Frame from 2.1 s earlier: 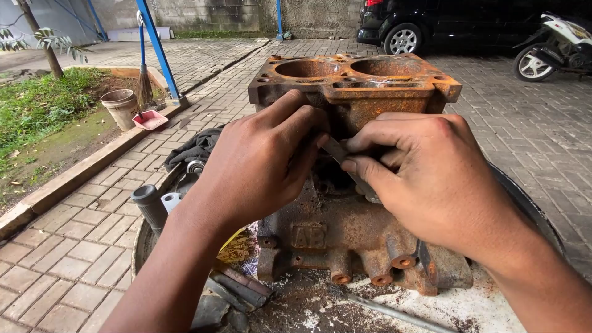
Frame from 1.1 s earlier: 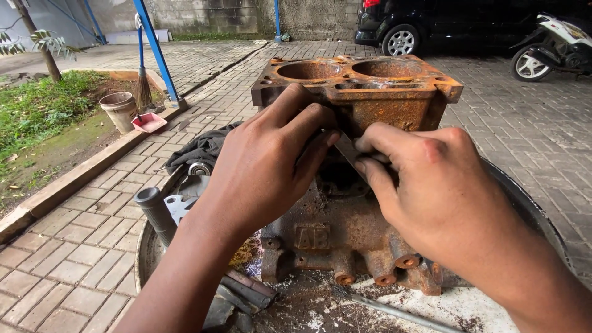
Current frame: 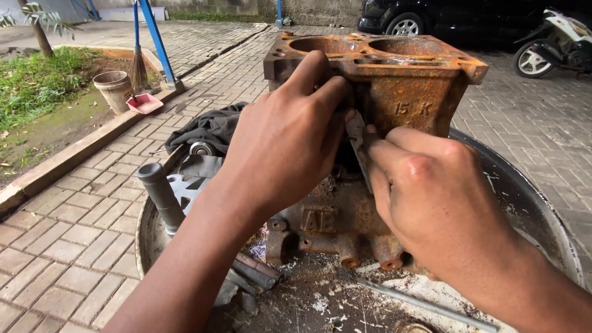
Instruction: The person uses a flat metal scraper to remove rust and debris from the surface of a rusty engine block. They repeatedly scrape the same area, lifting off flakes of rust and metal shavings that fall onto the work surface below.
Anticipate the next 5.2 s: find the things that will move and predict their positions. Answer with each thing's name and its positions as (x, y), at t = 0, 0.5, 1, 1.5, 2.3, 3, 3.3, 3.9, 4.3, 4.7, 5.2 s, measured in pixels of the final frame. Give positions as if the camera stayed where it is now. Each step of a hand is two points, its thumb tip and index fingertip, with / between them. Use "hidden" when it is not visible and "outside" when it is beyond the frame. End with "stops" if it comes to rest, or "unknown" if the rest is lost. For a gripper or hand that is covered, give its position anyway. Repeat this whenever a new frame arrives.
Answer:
flat metal scraper blade: (359, 145) (358, 141) (362, 140) (363, 147) (367, 138) (366, 139) (366, 136) (382, 132) (361, 132) (351, 130) (347, 133)
left hand: (349, 109)/(332, 109) (344, 109)/(333, 107) (352, 111)/(340, 106) (357, 112)/(346, 105) (350, 114)/(340, 102) (348, 117)/(343, 107) (344, 122)/(331, 119) (343, 119)/(334, 112) (335, 124)/(334, 117) (334, 121)/(336, 115) (327, 124)/(331, 113)
right hand: (375, 156)/(380, 180) (371, 150)/(368, 159) (373, 155)/(380, 164) (363, 151)/(375, 154) (369, 150)/(365, 145) (365, 153)/(364, 133) (366, 158)/(360, 139) (378, 142)/(370, 110) (367, 140)/(360, 127) (369, 134)/(354, 124) (367, 128)/(349, 123)

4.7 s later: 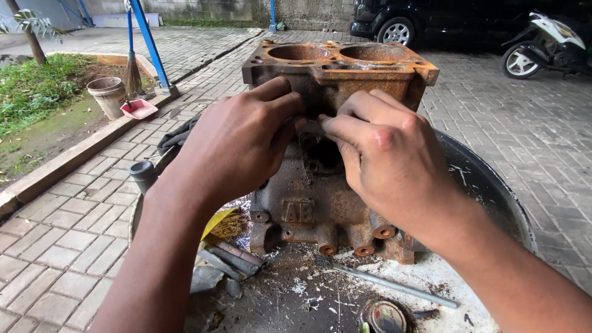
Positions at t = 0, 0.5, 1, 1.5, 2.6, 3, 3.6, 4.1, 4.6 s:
flat metal scraper blade: (316, 128) (314, 130) (313, 131) (310, 130) (309, 132) (314, 131) (316, 133) (309, 133) (309, 143)
left hand: (300, 120)/(303, 115) (295, 123)/(300, 114) (295, 125)/(287, 127) (291, 123)/(278, 127) (287, 131)/(296, 130) (295, 131)/(306, 120) (298, 128)/(293, 129) (289, 134)/(303, 125) (287, 139)/(281, 141)
right hand: (332, 131)/(318, 122) (331, 126)/(315, 121) (327, 127)/(315, 119) (323, 123)/(312, 120) (318, 122)/(312, 117) (329, 131)/(316, 115) (331, 133)/(325, 123) (321, 136)/(321, 134) (323, 139)/(322, 136)

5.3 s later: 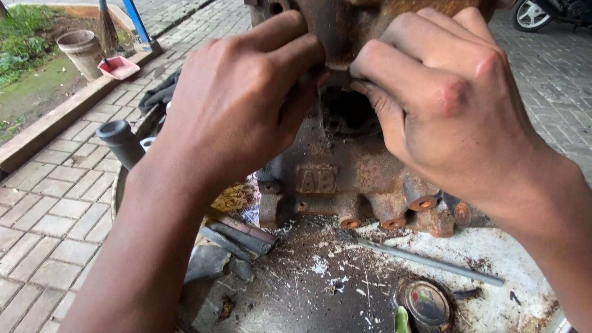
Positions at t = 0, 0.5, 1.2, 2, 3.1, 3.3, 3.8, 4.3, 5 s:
flat metal scraper blade: (342, 80) (341, 84) (358, 74) (355, 69) (352, 70) (351, 71) (358, 75) (359, 89) (357, 74)
left hand: (317, 71)/(309, 72) (321, 79)/(302, 82) (318, 62)/(304, 59) (313, 61)/(313, 50) (316, 60)/(324, 45) (318, 58)/(322, 55) (327, 48)/(339, 33) (336, 66)/(328, 64) (326, 64)/(350, 59)
right hand: (360, 67)/(377, 87) (373, 80)/(375, 95) (362, 62)/(358, 57) (366, 63)/(358, 52) (365, 73)/(355, 61) (362, 73)/(355, 61) (379, 85)/(373, 86) (359, 85)/(396, 107) (401, 76)/(382, 92)

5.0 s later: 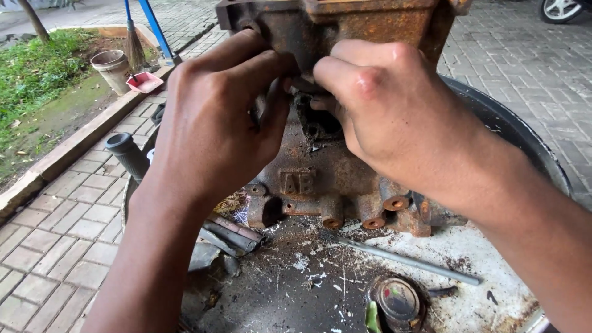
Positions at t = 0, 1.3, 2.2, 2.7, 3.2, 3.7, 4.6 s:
flat metal scraper blade: (312, 88) (316, 87) (299, 85) (303, 82) (295, 87) (300, 82) (294, 89)
left hand: (279, 82)/(300, 76) (289, 66)/(301, 63) (271, 75)/(280, 69) (280, 65)/(292, 66) (267, 80)/(277, 84) (268, 64)/(284, 69) (266, 90)/(280, 87)
right hand: (357, 87)/(340, 102) (336, 97)/(357, 103) (316, 87)/(322, 95) (326, 79)/(346, 112) (312, 80)/(332, 112) (321, 70)/(333, 99) (315, 80)/(338, 110)

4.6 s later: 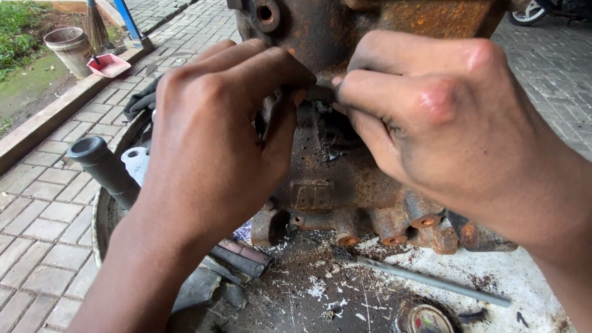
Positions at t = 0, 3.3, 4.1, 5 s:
flat metal scraper blade: (325, 94) (321, 106) hidden (396, 100)
left hand: (291, 95)/(310, 92) (277, 114)/(281, 118) (280, 144)/(292, 149) (333, 115)/(339, 86)
right hand: (346, 82)/(380, 123) (441, 94)/(472, 114) (352, 129)/(354, 138) (381, 91)/(388, 93)

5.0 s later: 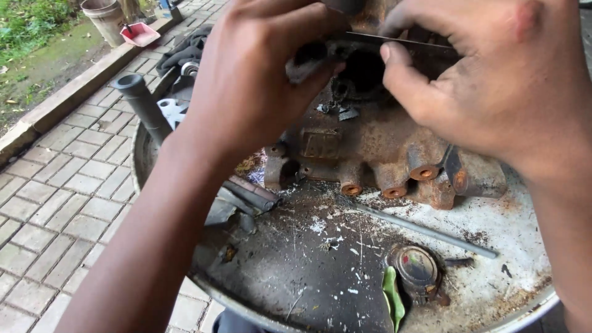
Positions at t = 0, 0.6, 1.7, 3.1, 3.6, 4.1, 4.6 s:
flat metal scraper blade: (400, 46) (405, 35) (382, 21) (365, 66) (369, 64) (360, 69) (366, 69)
left hand: (341, 59)/(347, 28) (331, 41)/(332, 27) outside/(320, 14) outside outside outside outside
right hand: (389, 40)/(394, 41) (400, 26)/(407, 27) (383, 24)/(396, 15) (358, 58)/(353, 25) (360, 52)/(349, 26) (358, 63)/(347, 33) (358, 52)/(346, 38)

